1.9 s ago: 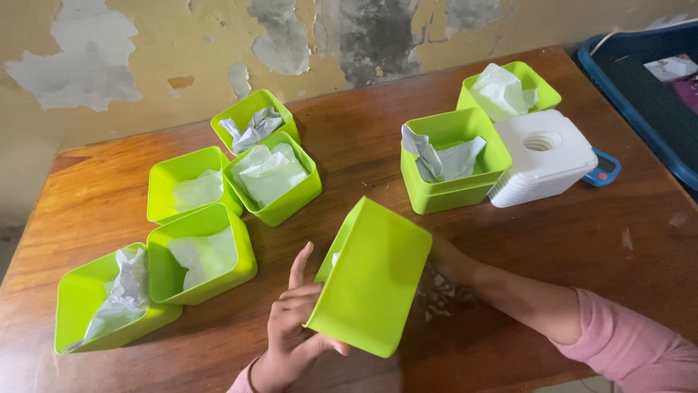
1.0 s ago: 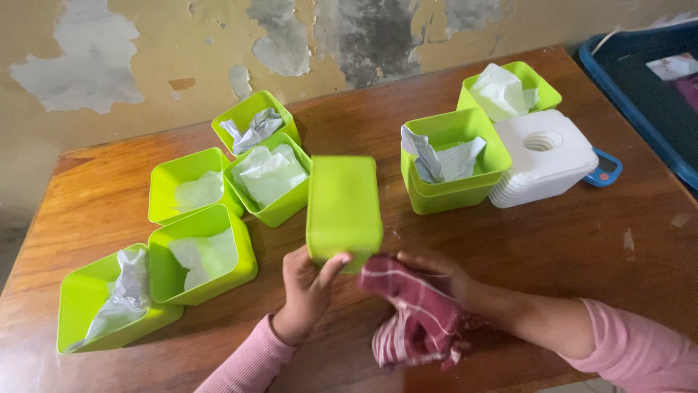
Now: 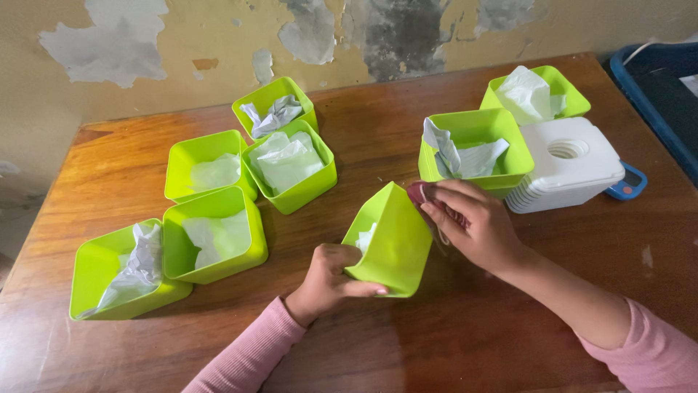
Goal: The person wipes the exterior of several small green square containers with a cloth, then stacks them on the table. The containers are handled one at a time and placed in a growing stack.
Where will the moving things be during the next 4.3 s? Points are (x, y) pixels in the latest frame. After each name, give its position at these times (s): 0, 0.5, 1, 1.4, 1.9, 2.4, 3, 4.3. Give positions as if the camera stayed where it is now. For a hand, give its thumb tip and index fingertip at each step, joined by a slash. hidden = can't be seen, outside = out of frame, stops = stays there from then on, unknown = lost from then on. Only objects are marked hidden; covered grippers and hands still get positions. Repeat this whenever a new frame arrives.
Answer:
green square container with paper: (388, 240) (388, 244) (388, 249) (403, 282) (415, 288) (410, 287) (354, 224) (399, 221)
maroon checked cloth: (433, 207) (427, 222) (422, 231) (455, 246) (444, 227) (430, 222) (444, 326) (493, 205)
left hand: (381, 292)/(364, 276) (388, 300)/(364, 282) (390, 308)/(370, 284) (390, 328)/(372, 309) (388, 328)/(383, 320) (388, 336)/(388, 326) (374, 280)/(371, 265) (365, 262)/(363, 259)
right hand: (417, 211)/(414, 198) (414, 227)/(409, 207) (412, 239)/(408, 219) (448, 237)/(427, 231) (441, 215)/(417, 211) (421, 207)/(395, 211) (417, 264)/(394, 273) (481, 215)/(466, 159)

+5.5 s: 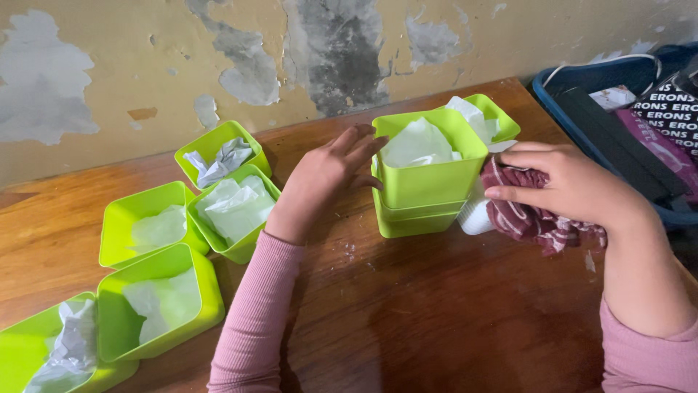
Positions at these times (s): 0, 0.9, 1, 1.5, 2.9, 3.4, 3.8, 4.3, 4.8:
green square container with paper: (429, 158) (424, 162) (423, 163) (422, 166) stops
green square container with paper: (234, 214) (234, 214) (234, 214) (234, 214) (297, 237) (335, 283) (333, 277) (330, 275) (336, 279)
maroon checked cloth: (529, 207) (520, 222) (519, 223) (517, 225) (438, 280) (384, 259) (371, 277) (365, 275) (355, 319)
left hand: (382, 183)/(385, 135) (401, 219)/(374, 122) (401, 220)/(372, 123) (399, 221)/(372, 129) (287, 281)/(293, 272) (342, 345)/(321, 307) (339, 341)/(301, 318) (336, 335)/(299, 321) (324, 332)/(294, 320)
right hand: (490, 197)/(492, 167) (478, 221)/(459, 163) (482, 222)/(461, 164) (484, 220)/(461, 169) (418, 295)/(387, 245) (369, 275)/(370, 242) (367, 290)/(359, 276) (365, 292)/(356, 274) (362, 337)/(350, 328)

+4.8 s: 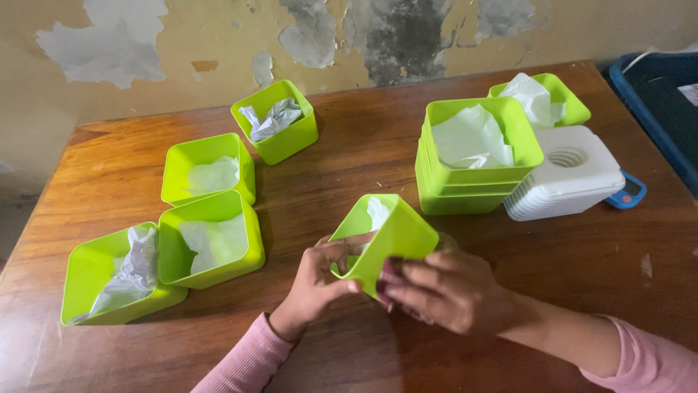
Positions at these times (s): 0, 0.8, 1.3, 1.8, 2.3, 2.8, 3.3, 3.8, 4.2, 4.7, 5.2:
green square container with paper: (382, 242) (380, 245) (374, 245) (367, 247) (367, 247) (367, 250) (366, 256) (369, 250) (374, 247) (371, 245) (371, 256)
maroon checked cloth: (397, 282) (431, 217) (429, 220) (414, 241) (406, 248) (406, 249) (406, 245) (403, 261) (405, 285) (401, 277) (410, 245)
left hand: (366, 290)/(337, 276) (366, 272)/(353, 269) (370, 280)/(358, 269) (372, 282)/(356, 267) (375, 279)/(356, 265) (376, 287)/(358, 272) (373, 293)/(342, 289) (379, 289)/(366, 261) (377, 288)/(365, 257) (375, 288)/(360, 259) (380, 303)/(348, 294)
right hand: (401, 300)/(392, 289) (423, 220)/(424, 206) (416, 232)/(415, 212) (412, 256)/(407, 237) (403, 261)/(397, 246) (405, 267)/(399, 248) (406, 265)/(401, 242) (400, 280)/(393, 256) (394, 301)/(391, 280) (403, 293)/(394, 269) (409, 264)/(400, 241)

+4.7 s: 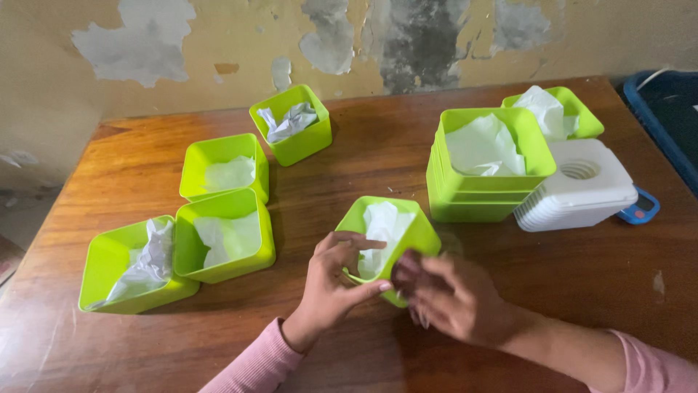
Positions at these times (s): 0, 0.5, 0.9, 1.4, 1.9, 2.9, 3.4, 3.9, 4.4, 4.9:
green square container with paper: (387, 246) (386, 257) (398, 265) (389, 248) (385, 239) (394, 244) (394, 246) (392, 256) (386, 265) (382, 266)
maroon checked cloth: (413, 279) (425, 248) (447, 226) (427, 283) (444, 227) (413, 301) (407, 299) (414, 264) (434, 242) (432, 238)
left hand: (388, 289)/(374, 260) (392, 304)/(361, 294) (377, 306)/(357, 290) (383, 311)/(380, 243) (373, 295)/(360, 284) (378, 305)/(380, 289) (377, 307)/(378, 294) (380, 312)/(376, 294) (378, 321)/(368, 308) (372, 316)/(366, 306)
right hand: (415, 295)/(407, 271) (422, 267)/(415, 243) (438, 232)/(428, 215) (421, 301)/(413, 275) (426, 231)/(420, 214) (412, 319)/(403, 295) (412, 314)/(399, 297) (415, 286)/(408, 265) (426, 244)/(422, 229) (418, 248)/(413, 226)

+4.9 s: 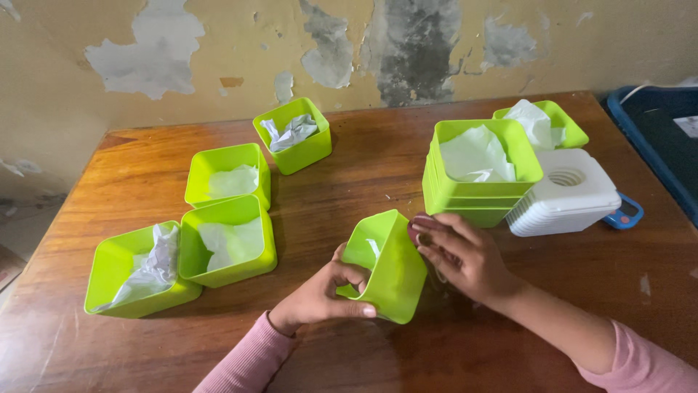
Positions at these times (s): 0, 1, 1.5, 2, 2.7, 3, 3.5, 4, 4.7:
green square container with paper: (382, 265) (395, 282) (391, 278) (389, 248) (387, 250) (387, 257) (388, 262) (394, 258) (390, 273)
maroon checked cloth: (430, 238) (463, 288) (455, 272) (428, 296) (412, 279) (436, 235) (422, 251) (402, 309) (413, 285)
left hand: (372, 314)/(366, 305) (365, 319)/(376, 312) (359, 349)/(387, 318) (382, 309)/(391, 288) (375, 280)/(367, 284) (373, 280)/(365, 293) (375, 289)/(367, 294) (379, 298)/(369, 298) (388, 306)/(367, 303)
right hand: (417, 248)/(412, 226) (420, 244)/(406, 236) (438, 250)/(422, 240) (421, 311)/(413, 285) (410, 300)/(404, 275) (429, 246)/(429, 228) (420, 267)/(414, 247) (411, 328)/(399, 311) (415, 301)/(406, 279)

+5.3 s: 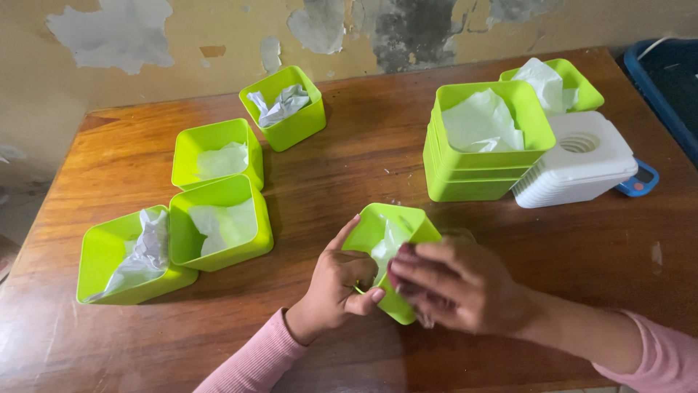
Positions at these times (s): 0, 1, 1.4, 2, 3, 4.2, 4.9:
green square container with paper: (389, 258) (392, 248) (398, 264) (406, 273) (406, 287) (390, 247) (381, 241)
maroon checked cloth: (412, 277) (405, 300) (448, 230) (431, 219) (446, 251) (422, 288) (431, 268)
left hand: (383, 291)/(363, 288) (383, 295)/(363, 286) (374, 286)/(361, 288) (369, 279)/(371, 282) (417, 359)/(386, 323) (413, 307)/(387, 287) (412, 298)/(378, 285)
right hand: (414, 297)/(403, 267) (408, 323)/(393, 306) (428, 221)/(413, 208) (431, 216)/(414, 207) (435, 270)/(415, 240) (435, 300)/(412, 281) (430, 276)/(413, 257)

